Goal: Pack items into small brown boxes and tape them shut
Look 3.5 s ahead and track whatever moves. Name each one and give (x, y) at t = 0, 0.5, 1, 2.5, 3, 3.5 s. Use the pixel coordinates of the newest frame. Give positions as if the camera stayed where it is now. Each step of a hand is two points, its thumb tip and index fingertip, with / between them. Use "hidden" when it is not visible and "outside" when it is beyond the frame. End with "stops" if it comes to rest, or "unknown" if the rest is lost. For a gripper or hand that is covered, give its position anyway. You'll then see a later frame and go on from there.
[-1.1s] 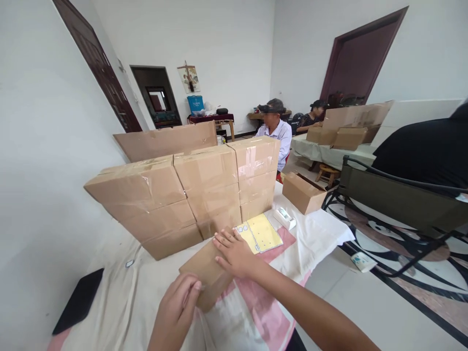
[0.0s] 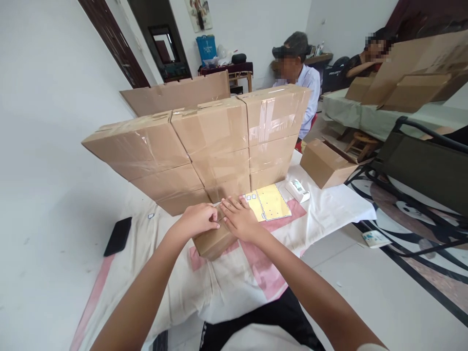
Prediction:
small brown cardboard box with tape: (214, 236) (215, 232) (228, 239) (343, 174) (307, 153) (305, 153)
left hand: (218, 225)/(213, 224) (218, 218)/(217, 210) (223, 226)/(223, 216) unknown
right hand: (224, 218)/(219, 206) (225, 221)/(222, 207) (255, 252)/(249, 213) (341, 185)/(359, 179) (304, 162)/(317, 157) (305, 168)/(317, 155)

